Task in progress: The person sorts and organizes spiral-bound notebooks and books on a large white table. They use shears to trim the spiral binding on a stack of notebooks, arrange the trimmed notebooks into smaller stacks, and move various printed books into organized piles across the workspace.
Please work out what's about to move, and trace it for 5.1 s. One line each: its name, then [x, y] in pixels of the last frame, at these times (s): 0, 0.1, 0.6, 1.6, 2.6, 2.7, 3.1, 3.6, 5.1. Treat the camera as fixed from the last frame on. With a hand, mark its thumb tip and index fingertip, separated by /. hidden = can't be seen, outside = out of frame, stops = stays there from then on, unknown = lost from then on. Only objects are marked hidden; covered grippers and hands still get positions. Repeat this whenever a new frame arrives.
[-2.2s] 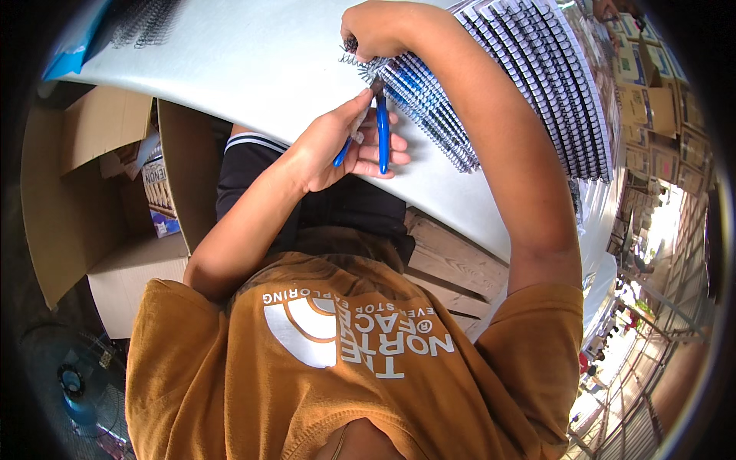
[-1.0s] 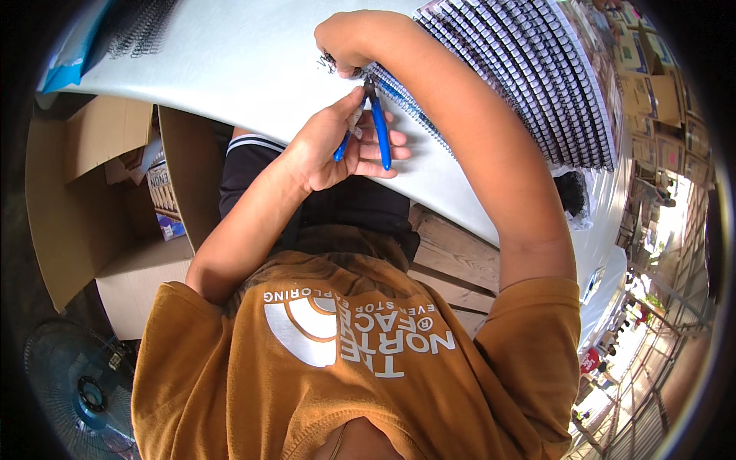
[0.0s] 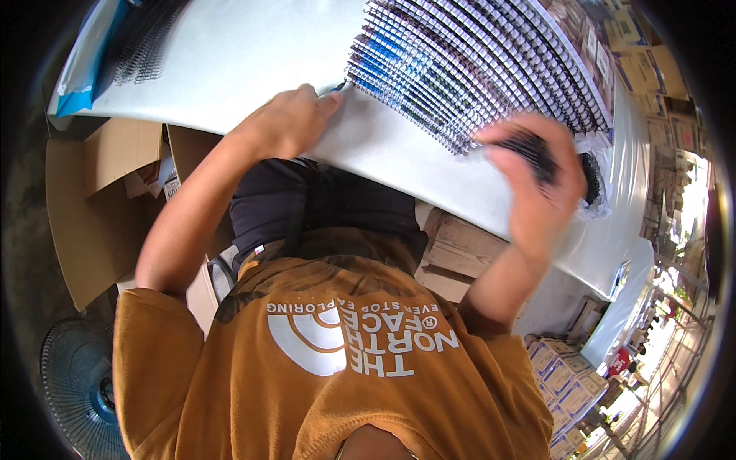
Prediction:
blue-handled cutting shears: [333, 90] [334, 93] [330, 109] [322, 105] [338, 84] [330, 111] [336, 88] [334, 95] [345, 81]
bunch of black spiral wire offcuts: [532, 155] [586, 191] hidden hidden hidden hidden hidden hidden hidden
white plastic bag of wire scraps: [591, 178] [591, 178] [575, 175] [576, 182] stops
left hand: [328, 101]/[329, 112] [330, 103]/[323, 110] [321, 82]/[359, 116] [327, 79]/[343, 116] [340, 85]/[330, 113] [325, 79]/[351, 116] [342, 89]/[325, 112] [324, 72]/[353, 104] [342, 74]/[357, 101]
right hand: [499, 146]/[511, 121] [588, 181]/[592, 167] [606, 189]/[610, 196] [483, 147]/[550, 144] [428, 121]/[507, 115] [429, 120]/[507, 115] [431, 118]/[503, 113] [437, 118]/[497, 111] [444, 121]/[488, 112]

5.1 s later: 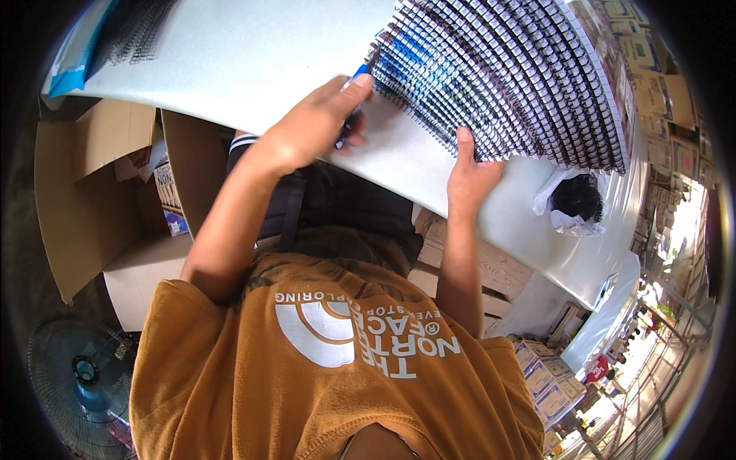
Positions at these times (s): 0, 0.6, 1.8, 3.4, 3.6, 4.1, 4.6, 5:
blue-handled cutting shears: [359, 78] [361, 79] [372, 52] [279, 16] [236, 14] [227, 17] stops
stack of spiral notebooks with sepia top cover: [538, 78] [538, 78] [538, 78] [538, 78] [538, 78] [523, 58] outside outside
stack of blue waterfall-cover spiral notebooks: [437, 90] [437, 90] [437, 90] [437, 90] [437, 90] [431, 107] [373, 34] [391, 38]
left hand: [358, 72]/[368, 100] [341, 50]/[400, 86] [384, 62]/[356, 73] [291, 38]/[266, 13] [251, 35]/[218, 12] [426, 157]/[377, 78] outside outside
right hand: [455, 128]/[499, 123] [480, 124]/[509, 121] [492, 120]/[519, 123] [457, 152]/[502, 135] [456, 171]/[486, 129] [490, 135]/[520, 118] [437, 87]/[448, 67] [490, 66]/[468, 35]

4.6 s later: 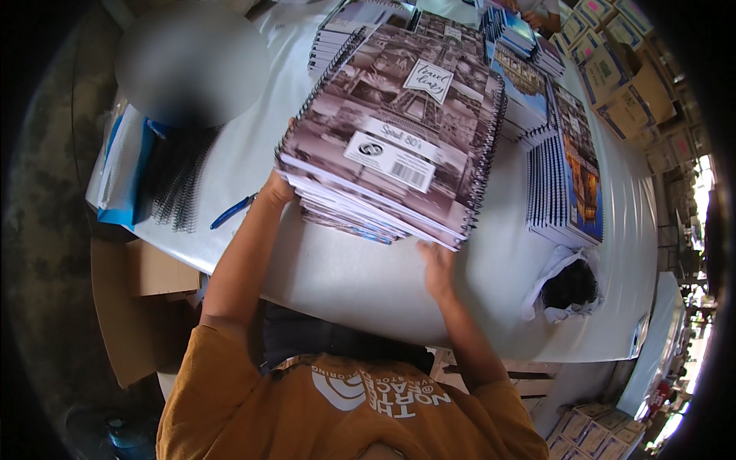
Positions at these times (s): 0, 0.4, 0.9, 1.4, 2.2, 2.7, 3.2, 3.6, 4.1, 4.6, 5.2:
stack of spiral notebooks with sepia top cover: [397, 127] [409, 133] [334, 88] [408, 129] [419, 126] [422, 137] [428, 158] [465, 252] [445, 306] [434, 327] [433, 267]
stack of blue waterfall-cover spiral notebooks: [351, 221] [362, 228] [308, 189] [330, 142] stops
left hand: [304, 135]/[332, 134] [310, 146]/[336, 142] [259, 102]/[285, 108] [390, 103]/[364, 82] [382, 42]/[360, 57] [406, 66]/[354, 66] [450, 126]/[384, 97] [382, 345]/[393, 167] [387, 331]/[365, 221] [358, 317]/[377, 248] [343, 301]/[368, 268]
right hand: [415, 242]/[425, 216] [454, 214]/[434, 182] [379, 171]/[372, 144] [509, 127]/[444, 103] [502, 158]/[463, 127] [501, 168]/[470, 140] [491, 192]/[458, 161] [518, 277]/[497, 249] [499, 265]/[484, 249] [467, 263]/[451, 259] [463, 307]/[439, 272]

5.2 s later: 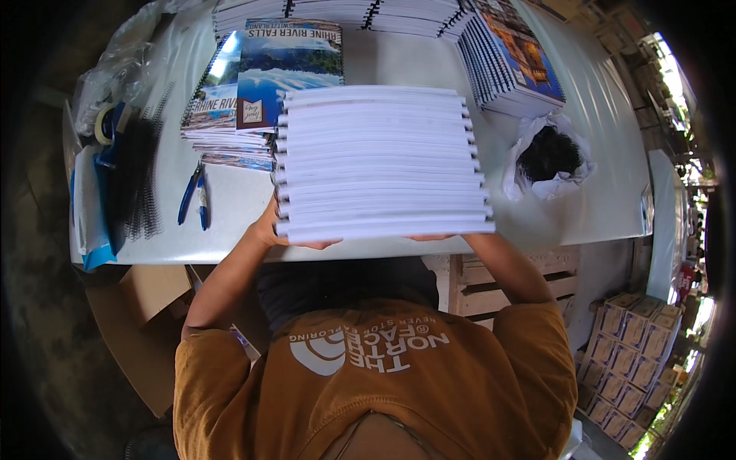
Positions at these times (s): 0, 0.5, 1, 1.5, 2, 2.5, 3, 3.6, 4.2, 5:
stack of spiral notebooks with sepia top cover: [382, 164] [364, 278] [372, 273] [354, 182] [366, 167] [171, 18] [160, 30] [182, 36] [180, 40] [186, 35]
left hand: [322, 245]/[333, 203] [300, 276]/[299, 209] [303, 284]/[289, 214] [308, 261]/[282, 174] [316, 248]/[291, 159] [94, 71]/[130, 53] [125, 40]/[147, 40] [153, 39]/[170, 44] [147, 45]/[162, 48] [147, 38]/[166, 43]
right hand: [437, 202]/[399, 176] [422, 244]/[400, 200] [418, 222]/[396, 197] [387, 233]/[361, 182] [387, 250]/[352, 208] [188, 7]/[188, 23] [170, 11]/[168, 21] [169, 16]/[175, 19] [416, 64]/[413, 52] [399, 70]/[405, 53]

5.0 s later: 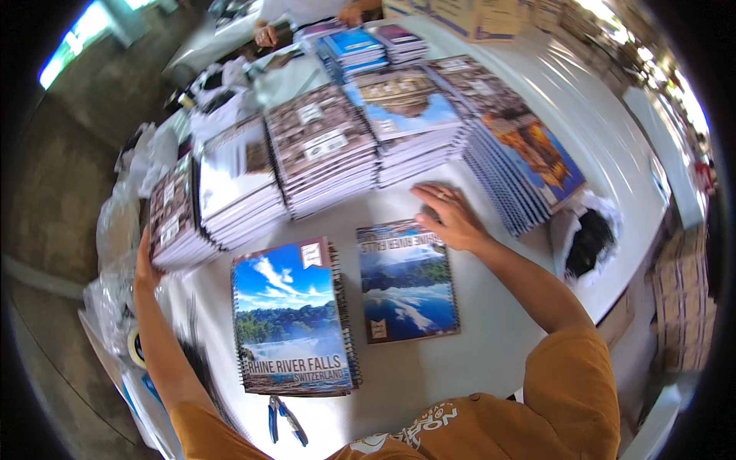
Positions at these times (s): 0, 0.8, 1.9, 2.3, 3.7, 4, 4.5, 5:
white plastic bag of wire scraps: [588, 239] [588, 239] [588, 239] [588, 239] [588, 239] [574, 230] [574, 248] [574, 248]
single Rhine River Falls spiral notebook: [406, 279] [406, 279] [406, 279] [406, 279] [406, 279] [406, 279] [406, 279] [395, 313]
left hand: [141, 233]/[164, 229] [303, 430]/[265, 417] [341, 408]/[326, 404] [346, 405]/[331, 400] [342, 408]/[332, 401] [347, 405]/[335, 396] [329, 420]/[313, 408] [376, 417]/[371, 407]
right hand: [421, 217]/[418, 191] [426, 203]/[423, 196] [423, 257]/[421, 211] [416, 257]/[411, 213] [572, 280]/[603, 261] [606, 234]/[606, 228] [614, 256]/[636, 258] [411, 310]/[445, 258]

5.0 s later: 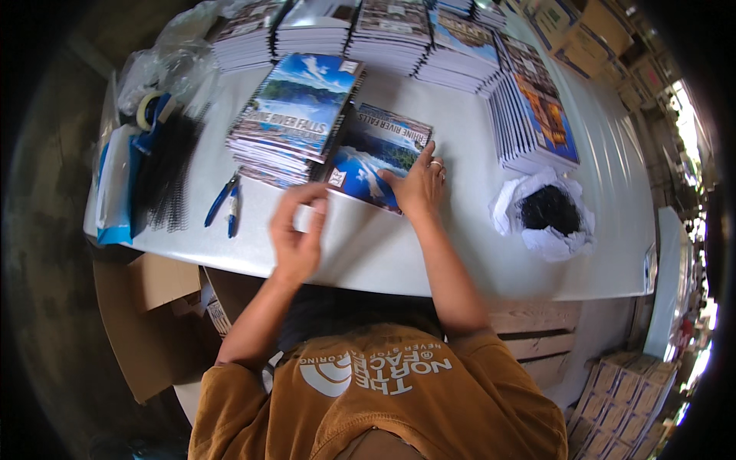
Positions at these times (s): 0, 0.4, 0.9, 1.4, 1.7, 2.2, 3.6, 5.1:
stack of blue waterfall-cover spiral notebooks: [296, 115] [296, 115] [304, 129] [290, 135] [286, 132] [406, 144] [470, 124] [306, 126]
single Rhine River Falls spiral notebook: [377, 158] [419, 123] [273, 93] [307, 87] [298, 89] [422, 101] [485, 95] [329, 95]
left hand: [319, 202]/[321, 188] [297, 206]/[301, 194] [240, 74]/[245, 89] [291, 113]/[285, 73] [239, 81]/[270, 101] [380, 121]/[375, 101] [422, 85]/[440, 87] [259, 114]/[277, 112]
right hand: [389, 172]/[437, 148] [453, 121]/[446, 113] [336, 88]/[343, 97] [338, 79]/[351, 108] [327, 83]/[339, 96] [450, 145]/[459, 113] [456, 167]/[516, 151] [312, 171]/[340, 134]

